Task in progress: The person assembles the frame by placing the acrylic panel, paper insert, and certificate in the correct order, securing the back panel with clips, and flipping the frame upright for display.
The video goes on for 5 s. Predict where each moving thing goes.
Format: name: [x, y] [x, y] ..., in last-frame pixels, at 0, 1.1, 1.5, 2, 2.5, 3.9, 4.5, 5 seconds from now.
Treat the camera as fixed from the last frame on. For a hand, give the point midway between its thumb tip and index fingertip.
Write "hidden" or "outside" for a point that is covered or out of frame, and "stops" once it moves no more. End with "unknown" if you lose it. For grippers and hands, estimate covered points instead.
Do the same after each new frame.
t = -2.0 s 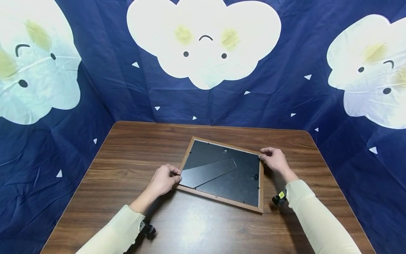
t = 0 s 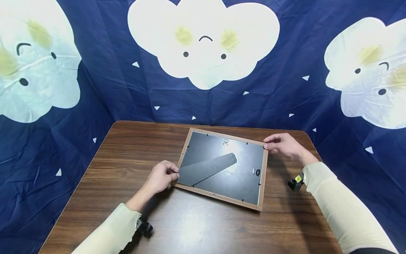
wooden picture frame with black stand: [222, 167] [220, 156] [221, 151] [222, 144] [221, 133] [216, 132] stops
left hand: [172, 176] [170, 172] [171, 170] [172, 170] [176, 169] [193, 191] [191, 186] [172, 148]
right hand: [260, 145] [259, 134] [260, 129] [263, 125] [263, 123] [257, 133] [256, 134] [260, 133]

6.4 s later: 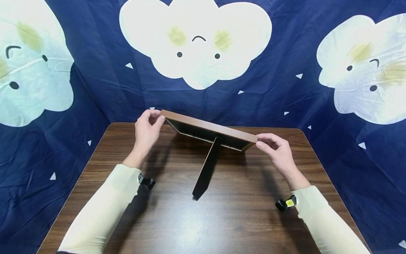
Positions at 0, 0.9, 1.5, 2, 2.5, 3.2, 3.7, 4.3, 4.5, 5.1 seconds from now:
wooden picture frame with black stand: [209, 133] [207, 136] [205, 136] [205, 135] [206, 138] [209, 140] [211, 141] [215, 149] stops
left hand: [155, 114] [165, 114] [177, 121] [190, 128] [198, 138] [204, 151] [204, 153] [202, 155] [201, 156] [193, 153]
right hand: [253, 141] [245, 154] [236, 160] [228, 164] [221, 170] [210, 174] [210, 173] [208, 145] [206, 140] [208, 130]

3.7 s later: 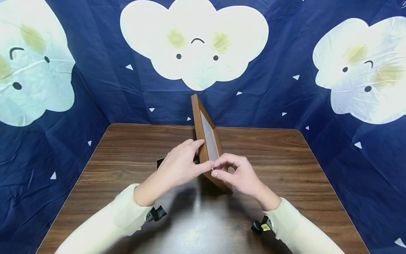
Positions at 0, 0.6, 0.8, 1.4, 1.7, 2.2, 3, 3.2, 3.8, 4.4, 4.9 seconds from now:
wooden picture frame with black stand: [209, 140] [213, 149] [213, 150] [212, 151] [212, 152] [213, 150] [215, 150] [215, 149] stops
left hand: [202, 152] [200, 154] [199, 155] [191, 152] [187, 148] [178, 141] [172, 136] [169, 131] [166, 122] [164, 119] [162, 118]
right hand: [208, 171] [206, 145] [205, 140] [206, 130] [210, 125] [217, 120] [233, 113] [238, 111] [248, 113] [251, 117] [254, 120]

